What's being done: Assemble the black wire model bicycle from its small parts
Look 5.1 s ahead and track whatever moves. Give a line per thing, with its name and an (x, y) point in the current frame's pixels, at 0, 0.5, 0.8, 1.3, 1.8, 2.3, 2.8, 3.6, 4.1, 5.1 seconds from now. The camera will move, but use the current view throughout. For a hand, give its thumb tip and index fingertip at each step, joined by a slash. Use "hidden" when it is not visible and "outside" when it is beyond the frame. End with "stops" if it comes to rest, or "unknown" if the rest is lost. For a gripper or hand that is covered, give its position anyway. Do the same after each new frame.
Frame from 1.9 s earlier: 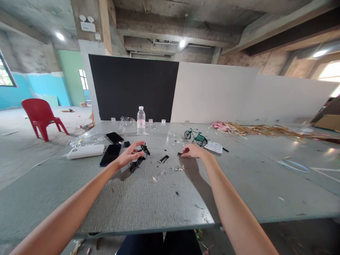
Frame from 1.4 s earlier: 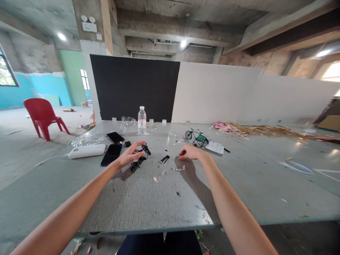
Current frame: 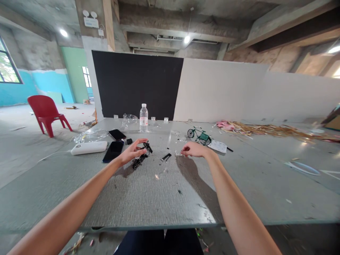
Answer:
right hand: (180, 154)/(185, 158) (179, 164)/(181, 163) (179, 172)/(180, 170) (171, 165)/(175, 165) (176, 159)/(179, 161) (176, 156)/(176, 158) (182, 164)/(177, 167) (181, 163)/(178, 167) (180, 162)/(175, 164) (169, 148)/(165, 149)

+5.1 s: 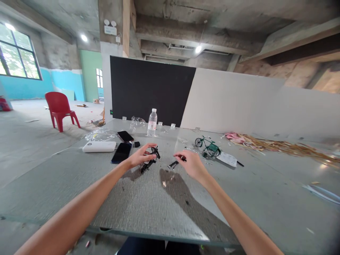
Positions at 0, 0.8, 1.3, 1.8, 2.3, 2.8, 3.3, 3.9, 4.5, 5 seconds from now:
right hand: (178, 156)/(173, 157) (160, 150)/(157, 151) (161, 150)/(158, 150) (161, 150)/(158, 151) (160, 150)/(158, 151) (160, 149)/(158, 151) (160, 150)/(157, 153) (160, 150)/(157, 154) (162, 151)/(158, 153) (162, 153)/(157, 151)

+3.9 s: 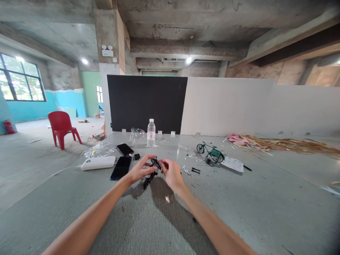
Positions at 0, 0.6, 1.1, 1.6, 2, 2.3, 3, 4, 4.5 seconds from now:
right hand: (160, 161)/(157, 165) (161, 162)/(158, 164) (162, 164)/(157, 163) (166, 169)/(159, 162) (163, 164)/(161, 166) (163, 164)/(159, 166) (164, 167)/(163, 167) (164, 161)/(161, 166) (163, 163)/(163, 166)

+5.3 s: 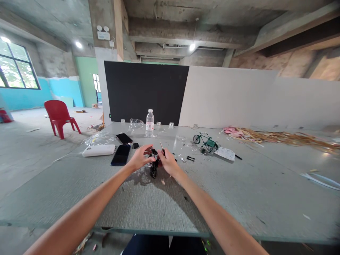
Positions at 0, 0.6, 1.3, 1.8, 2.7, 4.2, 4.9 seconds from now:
small thin screwdriver: (163, 149) (160, 150) (157, 152) stops
left hand: (157, 159)/(154, 146) (152, 151)/(153, 150) stops

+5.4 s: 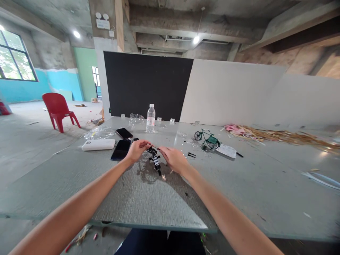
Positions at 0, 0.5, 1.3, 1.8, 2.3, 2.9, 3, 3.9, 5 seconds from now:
black wire model bicycle: (155, 160) (155, 160) (155, 160) (158, 160) (158, 160) (158, 160) (158, 160) (158, 154) (158, 157)
small thin screwdriver: (156, 147) (157, 147) (157, 148) (159, 150) (157, 149) (159, 150) (163, 144) (170, 142) (166, 144)
right hand: (161, 152)/(157, 150) (161, 150)/(160, 154) (161, 151)/(159, 155) (159, 149)/(159, 155) (161, 153)/(160, 153) (160, 147)/(161, 155) (161, 146)/(165, 154) (165, 148)/(172, 149) (158, 152)/(168, 153)

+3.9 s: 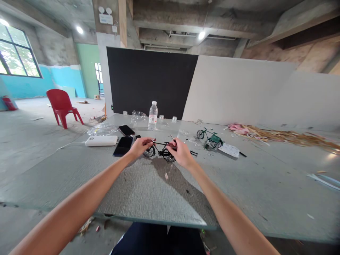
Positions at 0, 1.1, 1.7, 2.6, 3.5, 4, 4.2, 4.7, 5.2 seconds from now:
black wire model bicycle: (160, 151) (159, 154) (154, 156) (155, 157) (159, 159) stops
small thin screwdriver: (173, 140) (168, 142) (164, 140) (162, 145) (163, 145) (162, 144) (161, 144) stops
right hand: (167, 146)/(174, 147) (160, 150)/(170, 150) (165, 144)/(161, 150) (164, 148)/(164, 149) (165, 147)/(165, 149) (166, 147)/(166, 148) (166, 149)/(166, 149) (167, 151)/(164, 148) (167, 153)/(162, 149)

